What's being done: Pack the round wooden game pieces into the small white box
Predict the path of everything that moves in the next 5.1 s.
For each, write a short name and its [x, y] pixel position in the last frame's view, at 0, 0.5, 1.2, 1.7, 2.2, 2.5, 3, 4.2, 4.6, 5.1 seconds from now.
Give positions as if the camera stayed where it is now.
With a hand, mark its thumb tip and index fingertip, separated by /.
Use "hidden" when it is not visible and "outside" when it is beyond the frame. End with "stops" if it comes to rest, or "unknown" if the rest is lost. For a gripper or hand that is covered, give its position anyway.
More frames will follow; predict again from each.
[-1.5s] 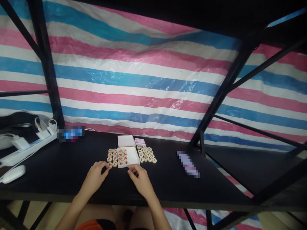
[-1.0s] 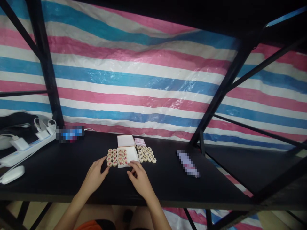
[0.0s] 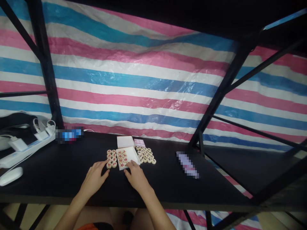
round wooden piece with red character: [126, 164] hidden hidden hidden hidden hidden [124, 165] [125, 168] stops
left hand: [107, 169]/[110, 161] [107, 148]/[107, 145] [110, 150]/[112, 148] [110, 145]/[112, 144] [111, 144]/[113, 144] [113, 144]/[115, 144] [124, 167]/[126, 170] [125, 170]/[128, 168] [126, 172]/[127, 165] [125, 173]/[128, 166]
right hand: [126, 170]/[125, 166] [128, 167]/[124, 165] [133, 164]/[127, 162] [131, 166]/[124, 164] [130, 166]/[124, 165] [130, 166]/[124, 164] [129, 171]/[122, 163] [126, 169]/[123, 168] stops

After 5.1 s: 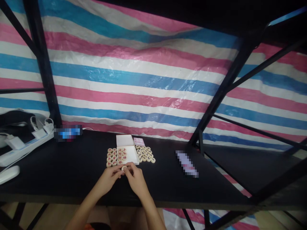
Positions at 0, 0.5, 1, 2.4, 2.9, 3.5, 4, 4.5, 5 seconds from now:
round wooden piece with red character: [124, 169] [124, 169] [124, 168] [102, 149] [105, 150] stops
round wooden piece with red character: [124, 150] [124, 150] [124, 150] [124, 150] [124, 150] [124, 150] [127, 151] [127, 163] [125, 171]
left hand: [123, 172]/[127, 165] [123, 172]/[128, 166] [124, 171]/[126, 168] [103, 148]/[103, 149] [103, 150]/[104, 152] [103, 152]/[104, 153] [111, 158]/[115, 157] [122, 167]/[124, 168] [125, 172]/[127, 174]
right hand: [125, 167]/[123, 168] [125, 168]/[122, 168] [125, 168]/[122, 168] [126, 170]/[122, 167] [130, 151]/[124, 149] [128, 151]/[125, 150] [129, 153]/[127, 152] [129, 166]/[125, 160] [127, 174]/[123, 167]

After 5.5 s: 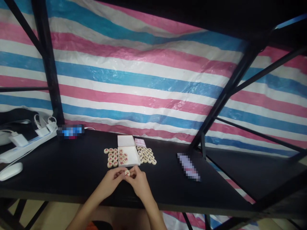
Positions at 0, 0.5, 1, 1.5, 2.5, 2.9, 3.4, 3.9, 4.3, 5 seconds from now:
round wooden piece with red character: [127, 173] [125, 171] [125, 172] [125, 172] [101, 155] [104, 154] stops
round wooden piece with red character: [125, 155] [125, 155] [125, 155] [125, 155] [125, 155] [125, 155] [125, 155] [125, 155] [126, 154] [124, 174]
left hand: [125, 174]/[128, 172] [124, 171]/[124, 171] [125, 171]/[124, 172] [124, 171]/[124, 172] [100, 156]/[101, 156] [102, 153]/[103, 156] [102, 156]/[104, 156] [109, 158]/[111, 159] [121, 175]/[123, 178] [122, 175]/[123, 177]
right hand: [123, 175]/[128, 175] [126, 170]/[125, 173] [125, 171]/[125, 173] [125, 172]/[124, 172] [126, 172]/[125, 171] [126, 172]/[124, 172] [126, 173]/[124, 173] [130, 154]/[122, 153] [127, 156]/[124, 155] [125, 178]/[122, 171]

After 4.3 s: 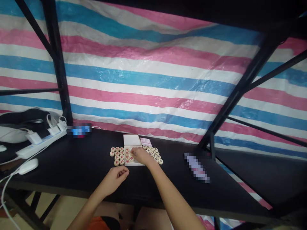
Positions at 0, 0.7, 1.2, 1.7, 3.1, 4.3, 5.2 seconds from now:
round wooden piece with red character: [132, 153] [132, 173] [131, 172] [130, 171] [130, 172] [112, 158] [112, 158]
left hand: [129, 173]/[130, 176] [130, 173]/[130, 175] [129, 175]/[132, 170] [129, 175]/[133, 171] [129, 172]/[131, 169] [110, 163]/[113, 161] [130, 174]/[133, 175]
right hand: [134, 155]/[130, 154] [133, 176]/[130, 169] [132, 176]/[128, 172] [132, 176]/[128, 175] [132, 177]/[129, 170] [134, 175]/[130, 172] [134, 158]/[131, 152]

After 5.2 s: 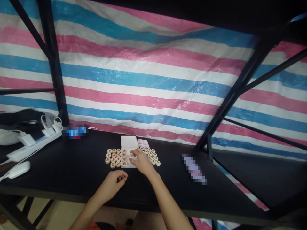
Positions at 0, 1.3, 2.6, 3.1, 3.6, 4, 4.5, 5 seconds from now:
round wooden piece with red character: [131, 156] [127, 174] [106, 168] [108, 165] stops
round wooden piece with red character: [124, 164] [124, 164] [124, 164] [124, 164] [124, 164] [124, 163] [128, 162] [130, 167]
left hand: [127, 177]/[129, 178] [127, 176]/[126, 173] [104, 169]/[106, 169] [105, 170]/[107, 167] [123, 178]/[126, 179] stops
right hand: [131, 160]/[128, 154] [128, 178]/[126, 173] [132, 182]/[125, 178] unknown

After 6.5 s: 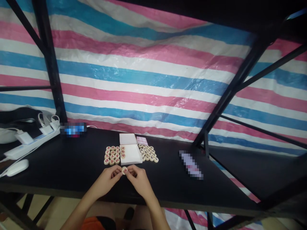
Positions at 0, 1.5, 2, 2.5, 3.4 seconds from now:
round wooden piece with red character: [124, 171] [125, 173] [104, 151] [103, 149] [103, 149]
left hand: [123, 172]/[125, 174] [123, 172]/[124, 173] [107, 153]/[106, 153] [102, 151]/[104, 150] [120, 170]/[123, 172]
right hand: [126, 170]/[125, 172] [127, 174]/[125, 173] [129, 172]/[126, 165] [130, 159]/[127, 157] [126, 161]/[122, 157]

